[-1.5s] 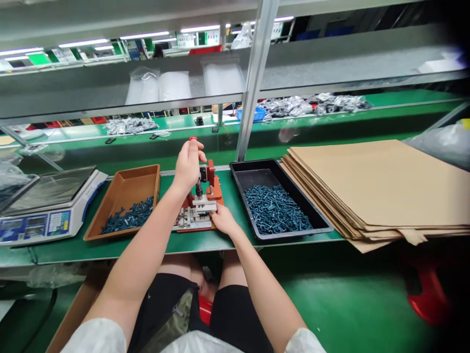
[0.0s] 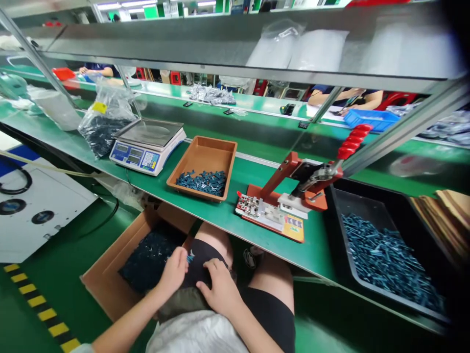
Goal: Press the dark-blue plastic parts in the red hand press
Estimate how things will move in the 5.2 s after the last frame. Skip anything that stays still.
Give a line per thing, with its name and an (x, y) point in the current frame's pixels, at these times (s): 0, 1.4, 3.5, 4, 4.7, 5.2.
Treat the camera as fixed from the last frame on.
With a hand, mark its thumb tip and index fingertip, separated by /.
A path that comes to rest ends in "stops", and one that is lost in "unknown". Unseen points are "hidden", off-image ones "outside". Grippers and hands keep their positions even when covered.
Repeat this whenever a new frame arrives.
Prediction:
dark-blue plastic clip part: hidden hidden hidden (206, 173) (213, 157) (260, 214)
dark-blue plastic stem: hidden hidden hidden (350, 225) (387, 242) (313, 231)
left hand: (185, 251)/(186, 259) (161, 294)/(172, 283) unknown
right hand: (201, 283)/(203, 269) (184, 271)/(188, 271) (291, 290)/(284, 277) (355, 232)/(344, 231) (404, 238)/(393, 244) (315, 231)/(308, 229)

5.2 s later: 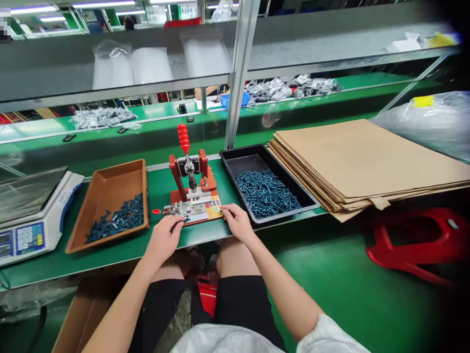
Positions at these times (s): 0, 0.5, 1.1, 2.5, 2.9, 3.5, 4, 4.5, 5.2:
red ribbed press lever: (184, 138) (184, 138) (184, 138) (184, 138) (184, 138) (194, 180) (186, 138) stops
small red-tipped toggle clamp handle: (156, 211) (156, 211) (156, 211) hidden (177, 197) hidden hidden (178, 205) (157, 211)
dark-blue plastic clip part: (184, 220) (191, 205) (195, 208) (193, 208) (196, 207) hidden hidden hidden (181, 278)
dark-blue plastic stem: (222, 209) (223, 214) (219, 204) (203, 208) (204, 206) hidden hidden hidden hidden
left hand: (182, 222)/(186, 221) (191, 206)/(193, 207) (194, 207)/(194, 208) (182, 207)/(182, 201) (185, 193)/(179, 184) (203, 172)/(202, 155) (185, 135)/(184, 117) (176, 201)/(180, 200) (177, 267)/(185, 264)
right hand: (222, 209)/(219, 209) (225, 213)/(222, 212) (219, 206)/(218, 206) (202, 207)/(196, 203) (204, 205)/(199, 199) (204, 206)/(198, 202) (204, 204)/(197, 201) (201, 208)/(195, 199) (183, 275)/(175, 277)

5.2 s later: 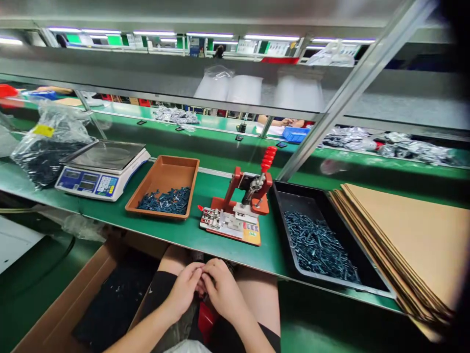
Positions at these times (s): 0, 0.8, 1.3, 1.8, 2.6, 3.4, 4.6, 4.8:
small red-tipped toggle clamp handle: (201, 208) (201, 208) (201, 208) (201, 208) (201, 208) (201, 208) (226, 199) (225, 200)
dark-blue plastic clip part: hidden (161, 190) (158, 176) (222, 210) (234, 217) (233, 220) (237, 220) hidden
dark-blue plastic stem: hidden (304, 236) (305, 235) (257, 228) (256, 228) (244, 225) (246, 223) hidden
left hand: (204, 267)/(207, 269) (162, 193)/(162, 190) (161, 180)/(162, 171) (225, 215)/(227, 210) (234, 217)/(235, 219) (237, 227)/(239, 217) (232, 196)/(228, 188) (267, 168)/(259, 150)
right hand: (207, 278)/(200, 275) (303, 237)/(299, 236) (308, 236)/(300, 235) (259, 230)/(255, 226) (260, 231)/(256, 229) (241, 221)/(236, 216) (246, 222)/(241, 215) (245, 222)/(239, 215)

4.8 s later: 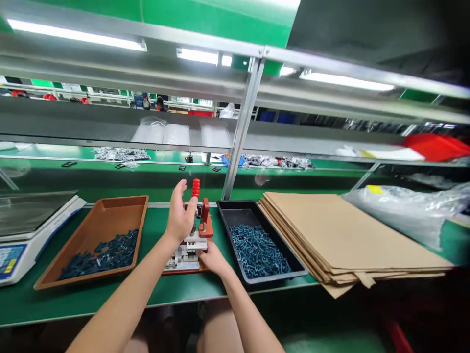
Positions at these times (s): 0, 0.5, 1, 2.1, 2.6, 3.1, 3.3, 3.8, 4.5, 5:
red ribbed press lever: (196, 189) (197, 221) (196, 191) stops
small red-tipped toggle clamp handle: (173, 235) (171, 237) (169, 239) (152, 252) stops
dark-blue plastic clip part: hidden hidden hidden hidden (90, 265) (103, 241) (98, 227) (169, 266) (186, 249) (188, 255)
dark-blue plastic stem: hidden hidden hidden hidden hidden (253, 244) (255, 241) (212, 268) (220, 270) (208, 256)
left hand: (193, 200)/(186, 185) (204, 212)/(207, 209) (177, 234)/(175, 224) outside (92, 270)/(96, 264) (109, 239)/(101, 246) (100, 232)/(102, 232) (169, 269)/(170, 265) (185, 253)/(187, 256) (188, 255)/(188, 255)
right hand: (197, 253)/(191, 246) (197, 253)/(192, 249) (196, 254)/(189, 246) (194, 304)/(185, 293) (250, 252)/(248, 254) (253, 245)/(249, 242) (254, 240)/(253, 245) (213, 268)/(212, 265) (217, 270)/(214, 269) (210, 258)/(206, 257)

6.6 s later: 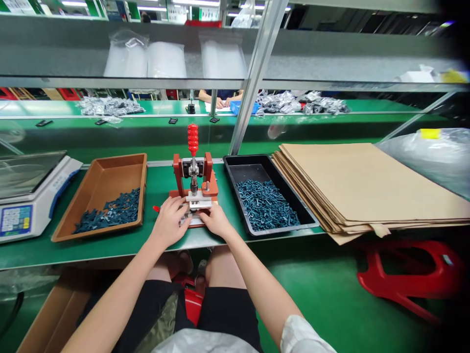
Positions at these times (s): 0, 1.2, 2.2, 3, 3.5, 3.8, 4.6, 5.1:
red ribbed press lever: (193, 139) (193, 139) (193, 139) (193, 139) (193, 139) (193, 139) (193, 174) (192, 133)
small red-tipped toggle clamp handle: (156, 208) (156, 208) (156, 208) (156, 208) (150, 209) (178, 196) hidden hidden
left hand: (188, 218)/(191, 208) (190, 221)/(192, 212) (194, 215)/(195, 212) (191, 215)/(192, 211) (144, 190)/(150, 185) (186, 198)/(179, 184) (209, 167)/(212, 169) (202, 133)/(207, 131)

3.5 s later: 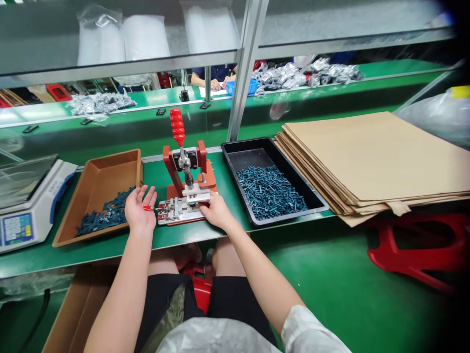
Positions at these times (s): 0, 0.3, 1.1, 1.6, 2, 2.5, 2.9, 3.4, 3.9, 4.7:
red ribbed press lever: (178, 127) (178, 127) (179, 169) (174, 121) (178, 130) stops
small red-tipped toggle clamp handle: (147, 208) (174, 193) hidden hidden hidden (151, 205) stops
dark-blue plastic clip part: (192, 206) hidden hidden hidden hidden hidden (204, 207) (160, 285) (102, 290) hidden
dark-blue plastic stem: hidden hidden hidden hidden hidden hidden hidden hidden (253, 184) (229, 204)
left hand: (138, 189)/(145, 183) (183, 194)/(175, 180) (195, 160)/(200, 162) (184, 120)/(192, 117) (163, 181)/(157, 167) (152, 195)/(168, 193) (174, 265)/(176, 251) (155, 277)/(162, 275) (109, 283)/(116, 276) (115, 197)/(115, 199)
right hand: (198, 204)/(191, 201) (200, 203)/(195, 200) (203, 205)/(194, 197) (205, 200)/(196, 197) (202, 203)/(192, 196) (197, 202)/(192, 196) (203, 203)/(201, 200) (182, 275)/(172, 271) (255, 186)/(250, 186) (229, 202)/(226, 203)

